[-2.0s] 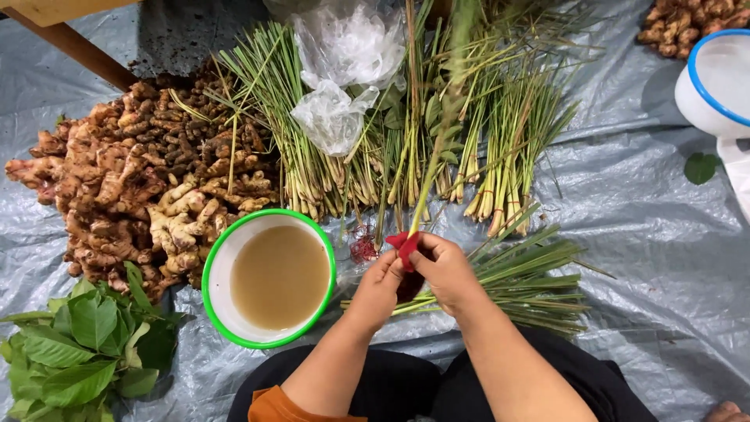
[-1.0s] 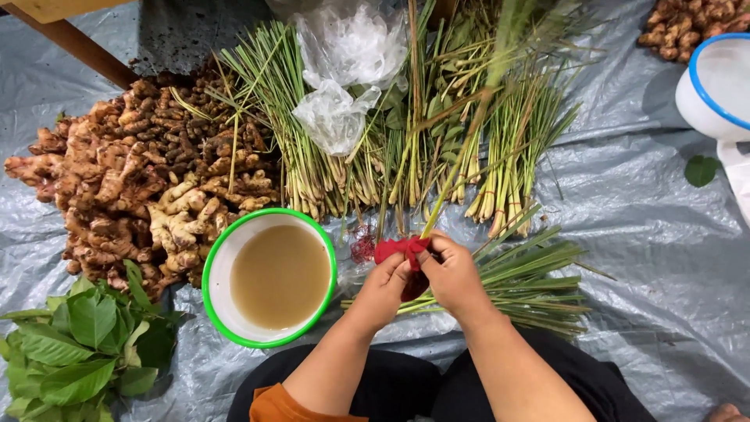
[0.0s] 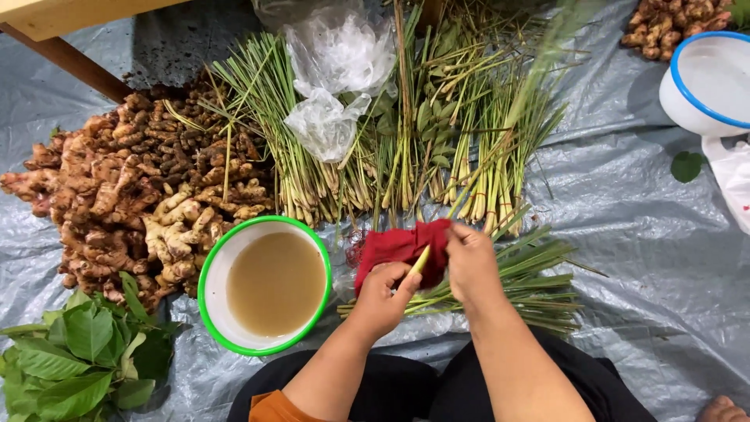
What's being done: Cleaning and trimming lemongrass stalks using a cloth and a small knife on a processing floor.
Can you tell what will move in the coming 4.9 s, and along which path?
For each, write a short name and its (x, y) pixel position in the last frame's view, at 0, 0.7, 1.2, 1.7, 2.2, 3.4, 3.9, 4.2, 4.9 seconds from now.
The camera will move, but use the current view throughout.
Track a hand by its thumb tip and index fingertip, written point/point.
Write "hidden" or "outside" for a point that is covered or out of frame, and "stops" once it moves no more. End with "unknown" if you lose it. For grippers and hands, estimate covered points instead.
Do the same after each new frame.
red cloth: (402, 252) (389, 256) (470, 225) (388, 270) (379, 295) (432, 255) (444, 258) (428, 276) (419, 290)
lemongrass stalk: (486, 164) (465, 144) (501, 188) (317, 159) (264, 155) (479, 160) (444, 144) (420, 157) (320, 163)
peeled lemongrass outer leaf: hidden hidden hidden hidden hidden (454, 257) (427, 173) (415, 182) (390, 202)
left hand: (420, 278)/(419, 285) (397, 261)/(398, 284) (420, 283)/(425, 302) (367, 248)/(365, 229) (348, 236)/(347, 229) (413, 276)/(413, 262) (400, 260)/(408, 256) (400, 258)/(402, 251) (365, 244)/(361, 237)
right hand: (448, 227)/(438, 222) (417, 236)/(412, 239) (478, 216)/(469, 210) (390, 257)/(386, 274) (380, 273)/(368, 282) (441, 219)/(439, 227) (448, 213)/(442, 213) (408, 244)/(410, 238) (394, 267)/(391, 259)

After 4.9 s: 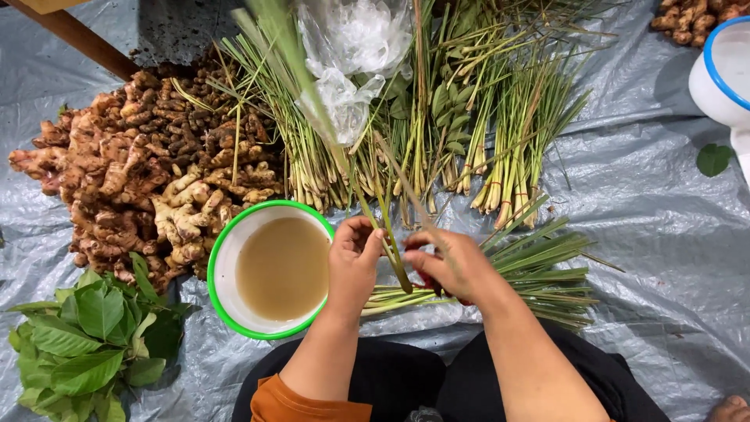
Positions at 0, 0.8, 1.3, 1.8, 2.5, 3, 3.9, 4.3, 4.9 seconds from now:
red cloth: (434, 281) (434, 273) (428, 281) (555, 226) (420, 282) (410, 289) (389, 289) (393, 265) (422, 238)
lemongrass stalk: (334, 147) (215, 151) (198, 225) (185, 196) (176, 201) (192, 168) (370, 151) (337, 157) (427, 135)
peeled lemongrass outer leaf: (405, 190) (442, 195) (431, 178) (669, 245) hidden hidden hidden hidden hidden
left hand: (378, 232)/(374, 225) (337, 221)/(334, 213) (293, 230)/(285, 221) (301, 231)/(290, 218) (303, 228)/(290, 221) (304, 223)/(296, 215) (386, 233)/(377, 225) (386, 231)/(383, 223) (411, 248)/(410, 241)
right hand: (408, 257)/(405, 248) (420, 234)/(420, 229) (416, 238)/(419, 223) (637, 247)/(668, 221) (417, 226)/(409, 243) (410, 268)/(410, 272) (384, 283)/(380, 260) (398, 255)/(391, 246) (422, 235)/(427, 207)

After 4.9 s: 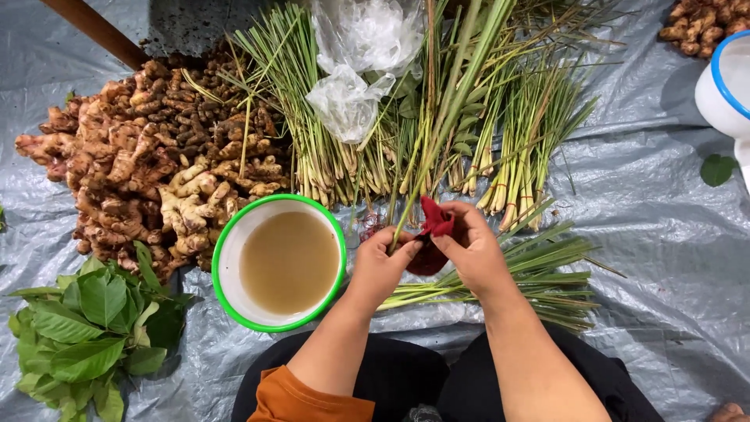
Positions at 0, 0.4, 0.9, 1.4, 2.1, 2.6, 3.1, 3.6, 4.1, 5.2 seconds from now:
red cloth: (431, 237) (445, 217) (435, 244) (453, 237) (487, 216) (478, 225) (492, 220) (601, 216) (576, 212) (427, 243)
lemongrass stalk: (439, 135) (418, 136) (466, 135) (505, 180) (528, 189) (533, 177) (540, 175) (530, 224) (458, 142) (447, 173)
left hand: (420, 246)/(419, 239) (412, 243)/(411, 243) (414, 256)/(411, 241) (426, 260)/(416, 251) (433, 273)/(418, 266) (434, 274)/(419, 266) (428, 272)/(411, 263) (400, 283)/(387, 271) (397, 248)/(381, 242) (418, 265)/(418, 248)
right hand: (432, 234)/(437, 206) (469, 222)/(472, 204) (430, 243)/(430, 227) (466, 215)/(460, 218) (496, 196)/(496, 201) (498, 205)/(506, 212) (518, 195)/(520, 198) (632, 212)/(647, 202) (602, 209)/(579, 192) (438, 231)/(430, 234)

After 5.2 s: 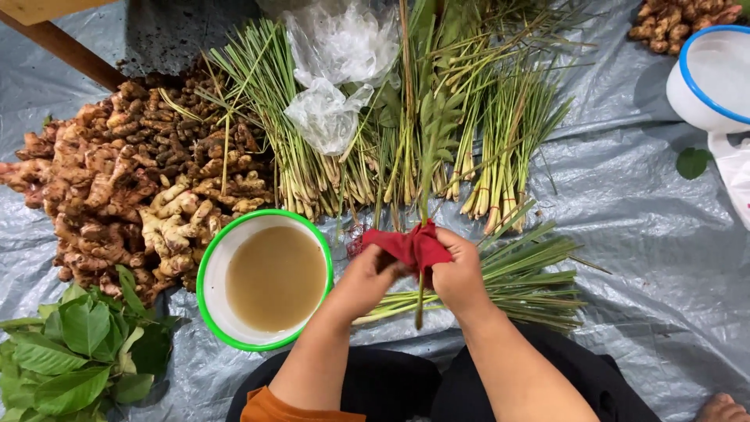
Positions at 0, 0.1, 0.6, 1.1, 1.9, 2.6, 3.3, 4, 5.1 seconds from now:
red cloth: (410, 246) (400, 242) (394, 265) (385, 293) (402, 260) (425, 271) (749, 363) (620, 305) (523, 232)
lemongrass stalk: (425, 176) (412, 178) (334, 189) (250, 195) (204, 202) (217, 187) (503, 279) hidden hidden
left hand: (403, 268)/(403, 252) (386, 250)/(389, 239) (381, 240)/(370, 215) (288, 219)/(299, 212) (281, 227)/(285, 222) (303, 228)/(306, 211) (431, 298)/(452, 284) (427, 303)/(428, 295) (416, 195)/(415, 184)
right hand: (419, 234)/(411, 237) (412, 238)/(405, 243) (394, 256)/(395, 279) (375, 280)/(378, 299) (401, 249)/(395, 267) (458, 230)/(448, 251) outside (680, 283)/(641, 266) (567, 213)/(545, 204)

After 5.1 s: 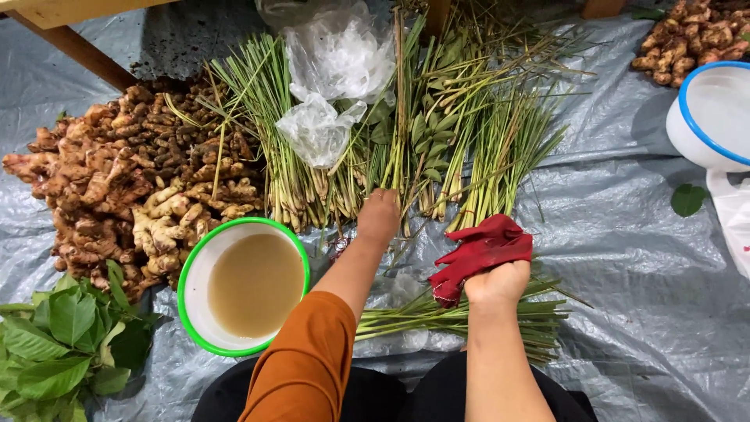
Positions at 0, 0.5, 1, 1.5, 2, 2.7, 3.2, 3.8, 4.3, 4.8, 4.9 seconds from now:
red cloth: (482, 253) (478, 254) (485, 257) (483, 261) (491, 265) (417, 293) (383, 326) stops
lemongrass stalk: hidden (391, 133) (388, 132) (399, 132) (373, 159) (392, 169) (395, 168) (355, 216) (313, 220) (292, 219) (292, 219)
left hand: (392, 205)/(393, 195) (374, 197)/(370, 196) (371, 204)/(368, 199) (365, 200)/(358, 190) (368, 244)/(369, 234) (384, 297)/(388, 279) (381, 295)/(387, 279) (369, 280)/(366, 256) (359, 272)/(356, 271) (352, 266)/(352, 269) (351, 266)/(352, 267)
right hand: (532, 237)/(510, 226) (525, 236)/(506, 225) (521, 237)/(502, 227) (521, 236)/(502, 228) (528, 232)/(505, 227) (434, 248)/(427, 241) (424, 286)/(419, 270) (385, 288)/(385, 285) (373, 292)/(370, 286) (375, 285)/(373, 282) (378, 283)/(376, 281)

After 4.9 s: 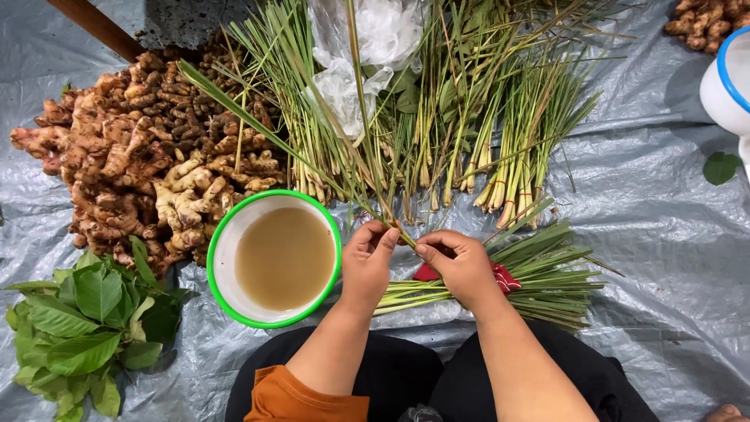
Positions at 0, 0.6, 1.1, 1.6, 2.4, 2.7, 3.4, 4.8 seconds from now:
red cloth: (464, 275) (464, 275) (464, 275) (464, 275) (464, 275) (464, 275) (464, 275) (439, 236)
lemongrass stalk: (334, 185) (313, 180) (337, 170) (301, 169) (311, 158) (306, 153) (444, 155) (393, 129)
dry lemongrass outer leaf: hidden hidden (412, 148) (518, 189) (631, 141) (509, 4) hidden hidden
left hand: (395, 231)/(395, 232) (372, 225)/(378, 216) (400, 231)/(396, 213) (365, 219)/(361, 196) (367, 221)/(364, 199) (360, 217)/(359, 194) (401, 235)/(399, 225) (408, 242)/(407, 221)
right hand: (419, 248)/(417, 246) (423, 255)/(420, 251) (434, 237)/(432, 233) (503, 206)/(498, 201) (565, 166)/(611, 150) (515, 35)/(554, 15) (446, 238)/(443, 237) (455, 243)/(448, 219)

